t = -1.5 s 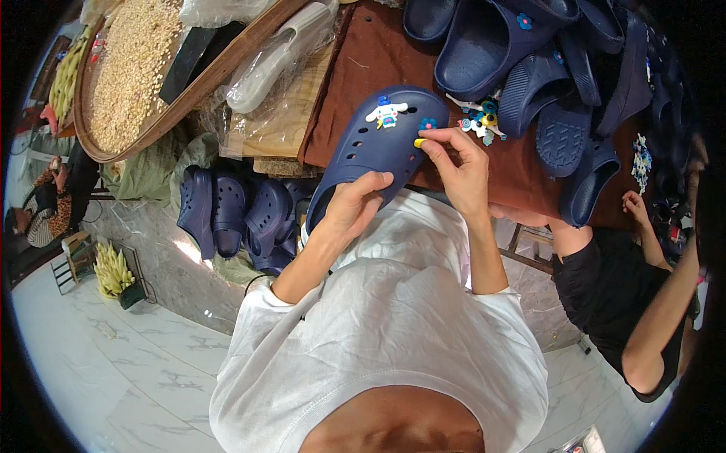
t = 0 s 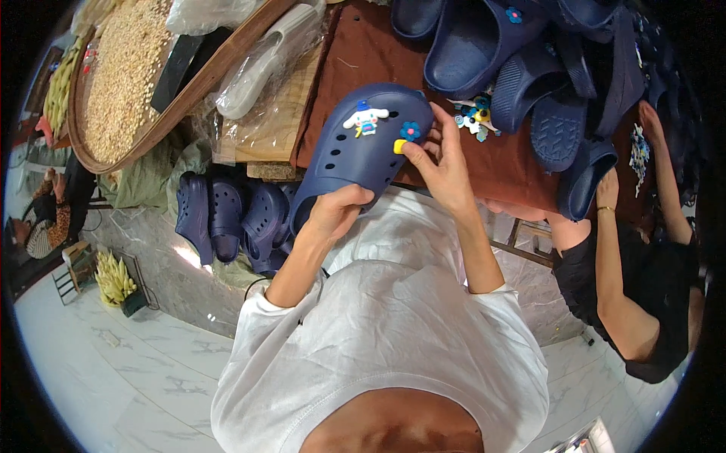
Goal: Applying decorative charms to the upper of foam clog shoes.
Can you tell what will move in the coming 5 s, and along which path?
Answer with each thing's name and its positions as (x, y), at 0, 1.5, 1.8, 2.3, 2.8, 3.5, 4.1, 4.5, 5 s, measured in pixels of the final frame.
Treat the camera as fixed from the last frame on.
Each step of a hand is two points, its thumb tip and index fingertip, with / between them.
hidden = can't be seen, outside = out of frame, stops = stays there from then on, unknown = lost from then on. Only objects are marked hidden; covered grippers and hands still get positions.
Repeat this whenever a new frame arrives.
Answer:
yellow square charm: (400, 146) (389, 122) (379, 116) (385, 116) (390, 121) (388, 112) (393, 115) stops
round blue and pink charm: hidden (420, 98) (413, 110) (399, 135) (390, 141) (390, 131) stops
navy clog with blue flower charm: (481, 40) (481, 40) (481, 40) (481, 40) (481, 40) (481, 40) (481, 40) (482, 25) (483, 31)
left hand: (365, 194)/(368, 163) (348, 138)/(351, 126) (367, 167)/(364, 140) (371, 156)/(365, 137) (380, 169)/(368, 141) (378, 161)/(374, 142) (379, 162)/(373, 141) stops
right hand: (402, 146)/(428, 108) (424, 131)/(436, 105) (418, 112)/(414, 93) (409, 131)/(400, 122) (395, 139)/(398, 133) (424, 121)/(437, 109) (432, 91)/(440, 79) (432, 90)/(440, 82) (436, 65)/(465, 39)

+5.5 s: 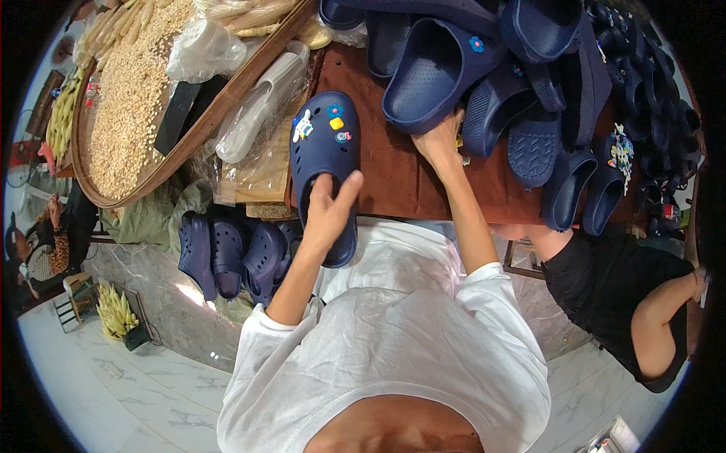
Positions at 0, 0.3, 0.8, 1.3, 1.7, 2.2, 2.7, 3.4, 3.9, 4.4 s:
pile of colorful charms: (438, 147) (438, 147) (438, 147) (438, 147) (438, 147) (438, 147) (427, 145) (424, 147) (466, 144) (451, 156)
left hand: (357, 176)/(345, 170) (400, 226)/(368, 175) (392, 106)/(398, 109) (386, 100)/(391, 104) stops
right hand: (408, 117)/(422, 88) (411, 116)/(423, 86) (416, 104)/(431, 78) (413, 99)/(429, 73) (401, 80)/(424, 59) (433, 102)/(459, 85) (432, 109)/(460, 98) (435, 119)/(450, 112) (403, 124)/(413, 98) (419, 147)/(425, 128)

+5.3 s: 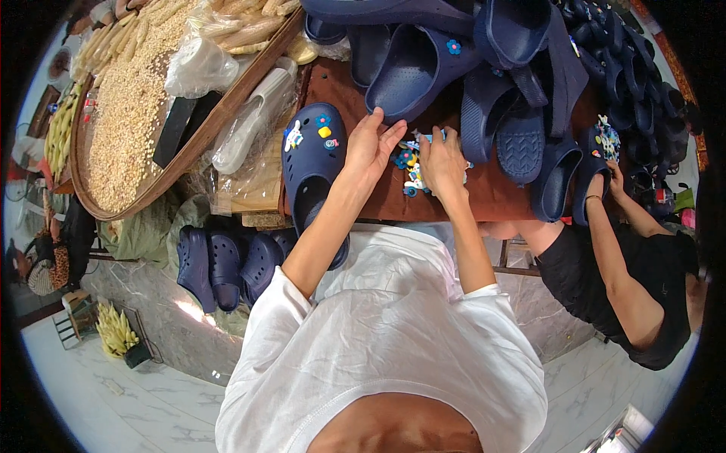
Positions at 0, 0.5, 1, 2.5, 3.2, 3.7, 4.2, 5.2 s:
navy clog with blue flower charm: (417, 71) (416, 77) (416, 86) stops
navy clog with small pale charms: (514, 29) (514, 29) (514, 29) (514, 29) (461, 84) (475, 80) (513, 48) outside
pile of colorful charms: (422, 164) (442, 164) (430, 164) (419, 173) stops
left hand: (377, 109)/(387, 113) (386, 129)/(392, 124) (356, 194)/(361, 169) (385, 141)/(391, 128) (354, 201)/(364, 179) (369, 192)/(375, 172) (344, 207)/(350, 186) (339, 193)/(328, 173)
right hand: (425, 137)/(438, 130) (401, 159)/(404, 137) (392, 165)/(397, 150) (410, 153)/(420, 142) (417, 164)/(426, 150) (459, 154)/(433, 153) (466, 128)/(452, 126) (489, 10)/(465, 13)

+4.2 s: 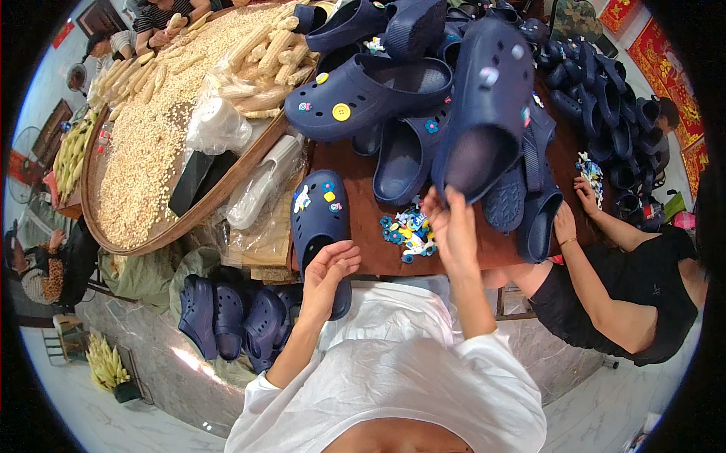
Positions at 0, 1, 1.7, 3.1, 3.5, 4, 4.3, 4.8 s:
navy clog with white puppy charm: (321, 233) (321, 235) (326, 238) (332, 249) stops
yellow square charm: (329, 197) (328, 197) (340, 210) (355, 225) (357, 227) (358, 227) (357, 227) (350, 219)
round blue and pink charm: (336, 207) (335, 207) (343, 223) (356, 239) (356, 241) (357, 241) (355, 241) (351, 234)
navy clog with small pale charms: (485, 110) (469, 53) hidden hidden hidden hidden hidden hidden
left hand: (346, 262)/(351, 243) (341, 250)/(331, 232) (327, 242)/(334, 236) (352, 260)/(351, 249) (358, 256)/(351, 246) (355, 251)/(348, 246) (357, 251)/(347, 244) (311, 240)/(327, 228)
right hand: (450, 186)/(438, 186) (466, 75)/(447, 79) (426, 206)/(422, 197) (365, 250)/(364, 245) (361, 256)/(360, 252) (377, 263)/(370, 254) (405, 232)/(398, 223) (399, 229)/(395, 222)

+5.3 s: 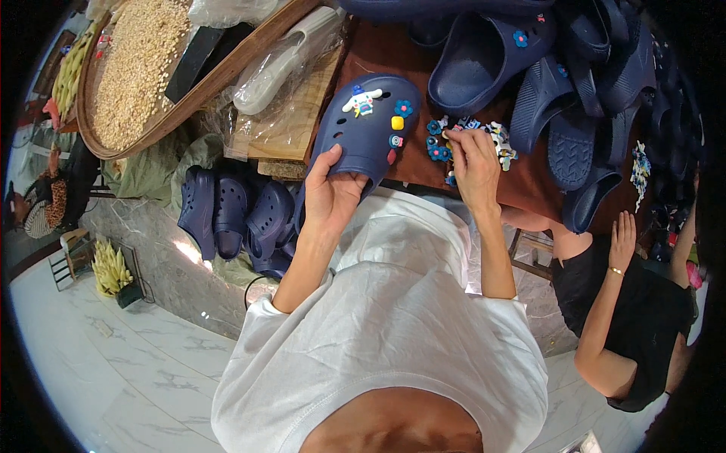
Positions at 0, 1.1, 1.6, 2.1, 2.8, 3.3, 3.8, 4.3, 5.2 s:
navy clog with white puppy charm: (358, 144) (334, 156) (334, 156) (347, 155) (349, 151) (350, 154) (344, 153) (349, 147) (316, 73)
yellow square charm: (397, 123) (388, 134) (389, 135) (407, 138) (416, 145) (419, 152) hidden hidden (370, 73)
round blue and pink charm: (396, 142) (384, 151) (387, 151) hidden hidden hidden hidden hidden (359, 98)
red charm: (391, 156) (380, 166) (381, 166) hidden hidden hidden hidden hidden (343, 115)
long blue lettered charm: (469, 133) (469, 133) (452, 139) (435, 145) (376, 147) (374, 149) (373, 152) (370, 147) (278, 59)
left hand: (337, 147)/(349, 130) (332, 158)/(337, 142) (339, 161)/(338, 140) (364, 161)/(352, 140) (361, 155)/(360, 150) (367, 159)/(361, 147) (367, 159)/(358, 141) (361, 153)/(351, 137) (265, 86)/(287, 70)
right hand: (456, 143)/(454, 134) (448, 155)/(449, 148) (469, 143)/(473, 134) (455, 163)/(462, 156) (379, 191)/(371, 178) (387, 181)/(383, 169) (385, 163)/(379, 145) (377, 176)/(371, 154) (414, 164)/(421, 139)

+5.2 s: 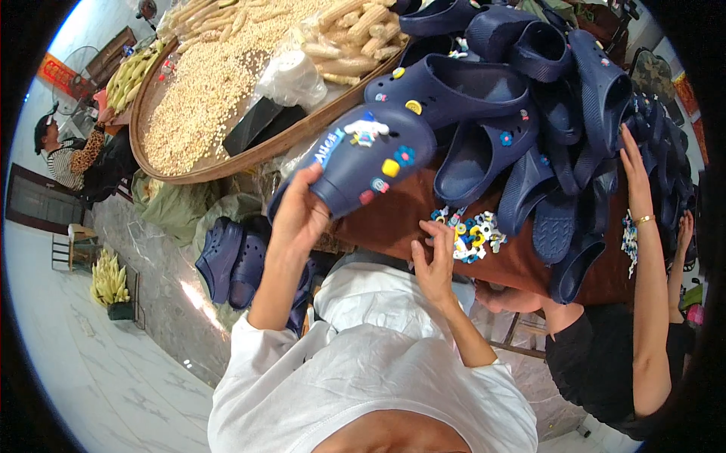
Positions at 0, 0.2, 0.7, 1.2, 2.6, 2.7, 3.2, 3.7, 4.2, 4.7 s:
navy clog with white puppy charm: (352, 162) (357, 87) (430, 22) (438, 47) hidden hidden hidden hidden hidden hidden
yellow square charm: (390, 168) (391, 67) (458, 6) hidden hidden hidden hidden hidden hidden hidden
round blue and pink charm: (380, 186) (383, 85) (452, 15) hidden hidden hidden hidden hidden hidden hidden
red charm: (366, 197) (371, 97) (443, 22) hidden hidden hidden hidden hidden hidden hidden
long blue lettered charm: (328, 146) (331, 60) outside hidden hidden hidden hidden hidden hidden hidden
plain navy clog: (216, 258) (216, 258) (216, 258) (216, 258) (217, 254) (205, 254) (337, 233) (373, 232) stops
blue flower charm: hidden hidden hidden hidden hidden hidden (436, 237) (430, 237) (402, 241) (396, 243)
left hand: (315, 164)/(331, 155) (311, 75)/(327, 71) outside (393, 28)/(395, 31) (199, 247)/(204, 247) (182, 257)/(189, 254) (299, 232)/(307, 230) (378, 231)/(384, 226) (394, 247)/(393, 237) (399, 249)/(391, 236)
right hand: (417, 244)/(425, 224) (426, 248)/(433, 230) (435, 250)/(438, 236) (434, 251)/(437, 239) (440, 250)/(438, 243) (445, 248)/(443, 240) (441, 246)/(447, 235) (434, 242)/(437, 235) (405, 245)/(408, 238) (406, 256)/(403, 240)

